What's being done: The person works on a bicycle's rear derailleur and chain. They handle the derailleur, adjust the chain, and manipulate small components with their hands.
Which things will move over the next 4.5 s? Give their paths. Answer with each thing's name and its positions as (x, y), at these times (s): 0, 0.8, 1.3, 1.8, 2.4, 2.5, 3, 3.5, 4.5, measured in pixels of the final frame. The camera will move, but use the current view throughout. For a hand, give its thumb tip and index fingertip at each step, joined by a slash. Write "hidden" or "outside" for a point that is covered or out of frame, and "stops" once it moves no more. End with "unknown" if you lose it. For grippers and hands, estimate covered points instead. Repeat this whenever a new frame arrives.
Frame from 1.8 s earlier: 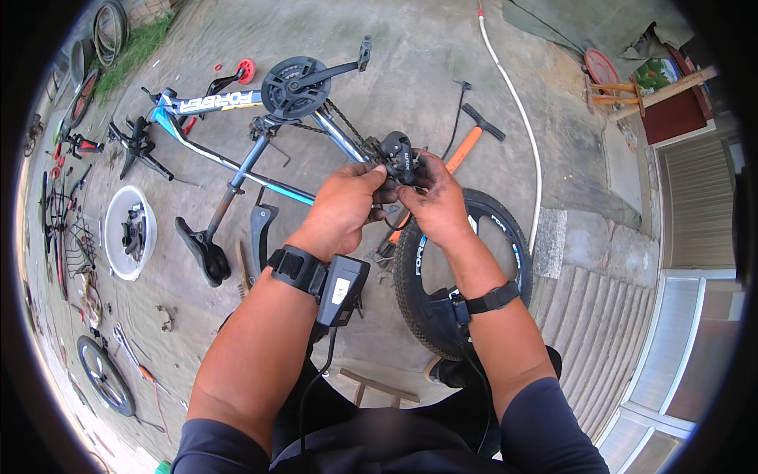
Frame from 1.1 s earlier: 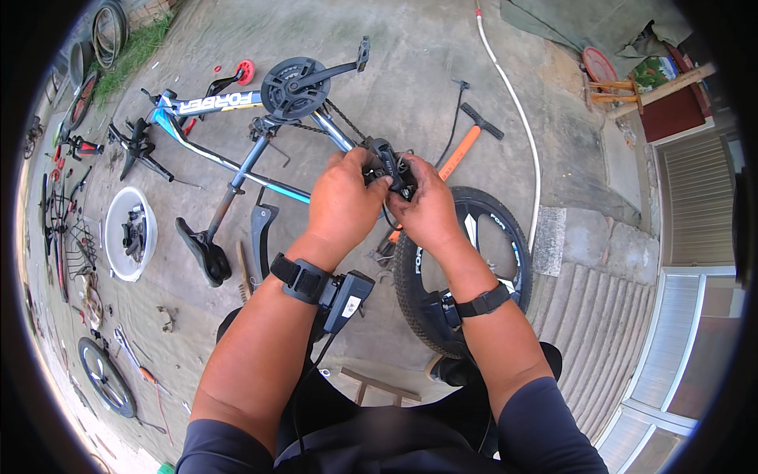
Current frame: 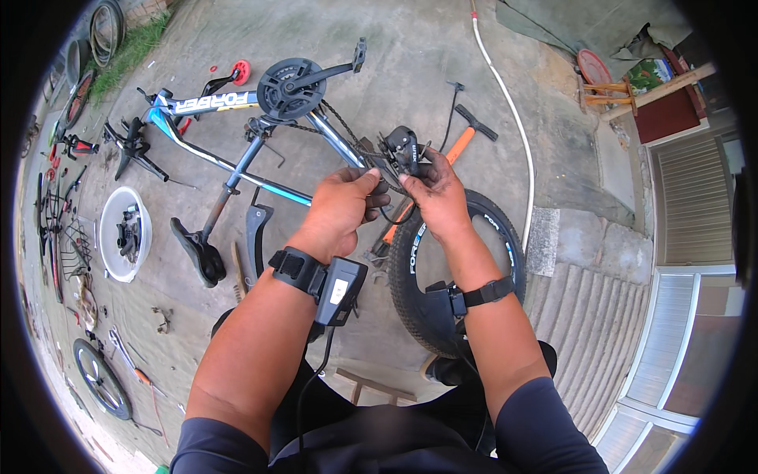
black rear derailleur: (404, 152) (419, 147) stops
small black mounting bolt: (378, 173) (397, 179) (410, 175) (409, 168) (395, 159) (392, 155) (371, 147) (365, 147) (372, 146)
left hand: (376, 172)/(378, 178) (391, 179)/(398, 170) (403, 179)/(414, 166) (399, 171)/(413, 167) (380, 160)/(400, 150) (374, 153)/(397, 150) (343, 142)/(374, 142) (339, 141)/(371, 135) (344, 140)/(364, 143)
right hand: (403, 176)/(419, 149) (427, 163)/(427, 150) stops

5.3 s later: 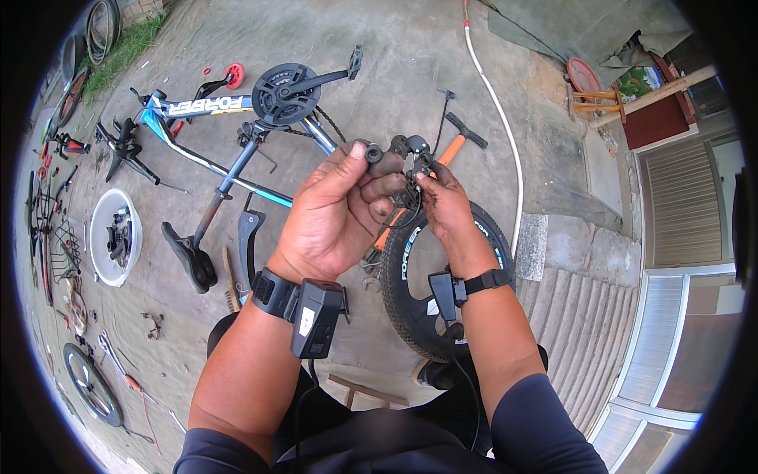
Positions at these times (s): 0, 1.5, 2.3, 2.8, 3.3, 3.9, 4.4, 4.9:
small black mounting bolt: (373, 154) hidden (423, 236) (406, 201) (385, 177) (346, 151) (309, 136) (307, 137)
bicycle chain: (332, 123) (344, 138) (342, 132) (340, 132) (336, 129) (338, 130) (335, 129) (338, 136)
left hand: (348, 148)/(364, 153) (389, 451)/(447, 426) (413, 241)/(425, 209) (383, 195)/(414, 177) (358, 172)/(390, 160) (321, 146)/(344, 155) (289, 135)/(309, 141) (291, 135)/(307, 141)
right hand: (417, 174)/(419, 159) (416, 180)/(417, 166) (417, 181)/(419, 168) (417, 181)/(418, 168) (415, 181)/(418, 167) (403, 178)/(413, 154) (403, 181)/(412, 156) (411, 178)/(414, 160)

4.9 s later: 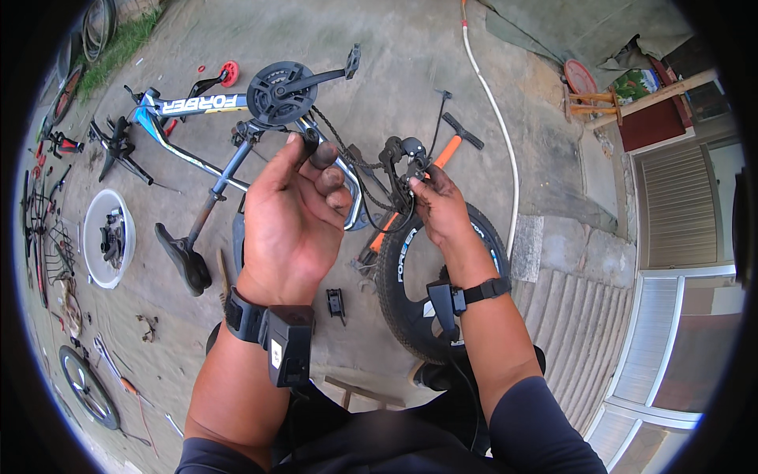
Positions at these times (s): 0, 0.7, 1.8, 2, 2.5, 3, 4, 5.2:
black rear derailleur: (406, 162) (408, 168) (374, 176) (372, 175) (371, 174) (368, 173) (379, 166) (382, 166)
small black mounting bolt: (308, 140) (326, 148) hidden hidden hidden (343, 194) (366, 175) (370, 174)
left hand: (291, 138)/(308, 144) (317, 148)/(328, 147) (358, 189)/(358, 172) (357, 189)/(356, 174) (353, 195)/(354, 178) (351, 198)/(347, 175) (363, 177)/(369, 182) (365, 177)/(371, 181)
right hand: (411, 181)/(413, 162) (410, 189)/(419, 164) (371, 203)/(382, 164) (368, 203)/(380, 164) (370, 200)/(380, 163) (369, 198)/(381, 160) (373, 193)/(388, 161) (376, 193)/(389, 163)

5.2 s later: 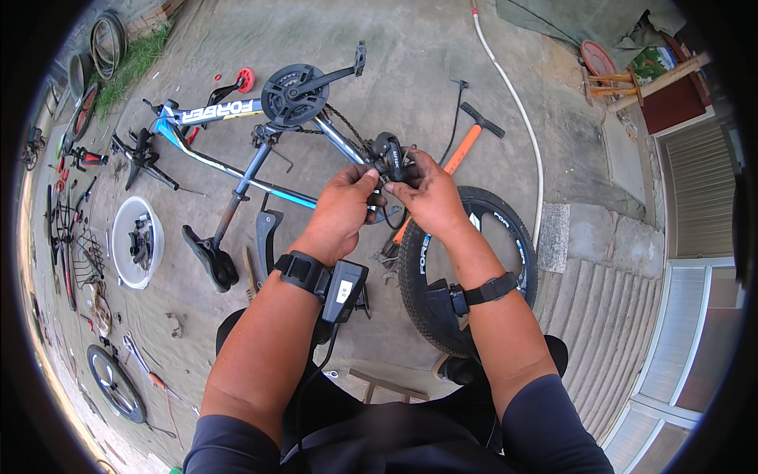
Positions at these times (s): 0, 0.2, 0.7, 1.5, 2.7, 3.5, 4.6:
black rear derailleur: (391, 159) (392, 159) (391, 160) (391, 160) (388, 166) (389, 173) (431, 203)
small black mounting bolt: (379, 167) (380, 170) (379, 169) (379, 172) hidden hidden (329, 148)
bicycle chain: (348, 126) (348, 126) (348, 127) (348, 126) (348, 124) (348, 123) (365, 150)
left hand: (374, 170)/(381, 174) (377, 174)/(380, 172) (377, 174)/(380, 173) (377, 175)/(379, 172) (376, 180)/(371, 170) (370, 166)/(360, 158) (320, 143)/(324, 141)
right hand: (387, 186)/(400, 155) (386, 187)/(400, 155) (385, 187)/(399, 156) (386, 188)/(400, 156) (390, 194)/(401, 157) (395, 200)/(403, 163) (427, 211)/(432, 201)

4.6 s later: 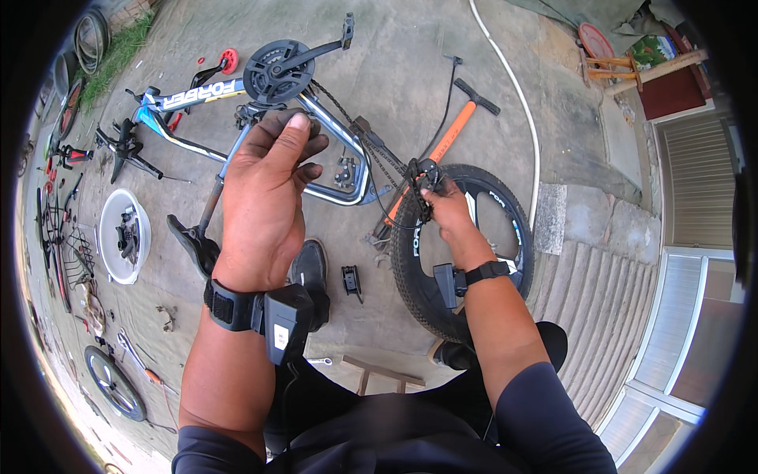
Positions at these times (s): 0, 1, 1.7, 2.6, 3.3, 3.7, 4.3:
black rear derailleur: (425, 181) (422, 185) (425, 181) (417, 155) (419, 139) (434, 142) (436, 176)
bicycle chain: (354, 127) (354, 128) (352, 124) (351, 114) (352, 107) (361, 109) (357, 126)
left hand: (299, 117)/(305, 114) (300, 124)/(307, 108) (310, 135)/(314, 107) (311, 131)/(315, 110) (291, 127)/(292, 111) stops
right hand: (421, 191)/(425, 179) (418, 195)/(423, 185) (420, 193)/(424, 181) (414, 181)/(430, 150) (421, 160)/(430, 129) (438, 164)/(444, 131) (432, 197)/(441, 171)

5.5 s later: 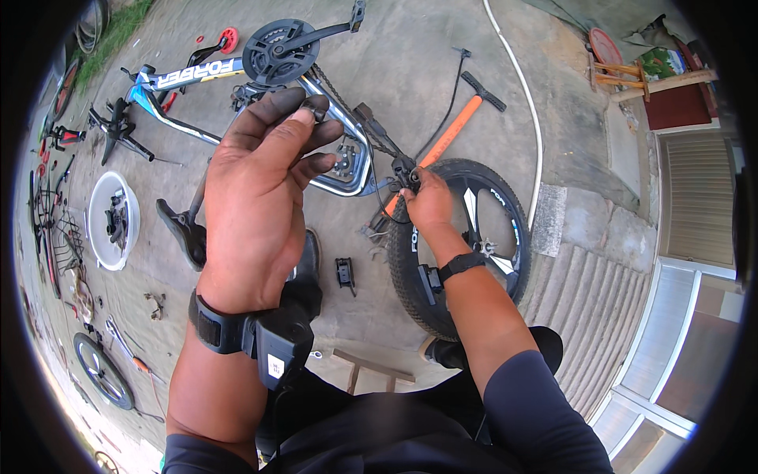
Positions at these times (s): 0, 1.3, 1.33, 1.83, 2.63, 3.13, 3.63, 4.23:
black rear derailleur: (405, 173) (403, 173) (403, 173) (404, 174) (405, 174) (423, 177) (406, 171) (393, 175)
small black mounting bolt: (314, 111) (322, 118) (322, 118) (321, 118) (319, 119) (330, 114) (340, 149) hidden
left hand: (298, 111)/(300, 96) (307, 117)/(308, 101) (307, 117)/(308, 101) (306, 118)/(307, 102) (302, 119)/(305, 101) (310, 113)/(313, 101) (338, 128)/(346, 128) (389, 175)/(393, 204)
right hand: (404, 190)/(417, 172) (398, 187)/(416, 176) (397, 187)/(416, 176) (395, 190)/(415, 180) (399, 189)/(417, 181) (413, 191)/(426, 177) (407, 195)/(410, 172) (393, 202)/(399, 182)

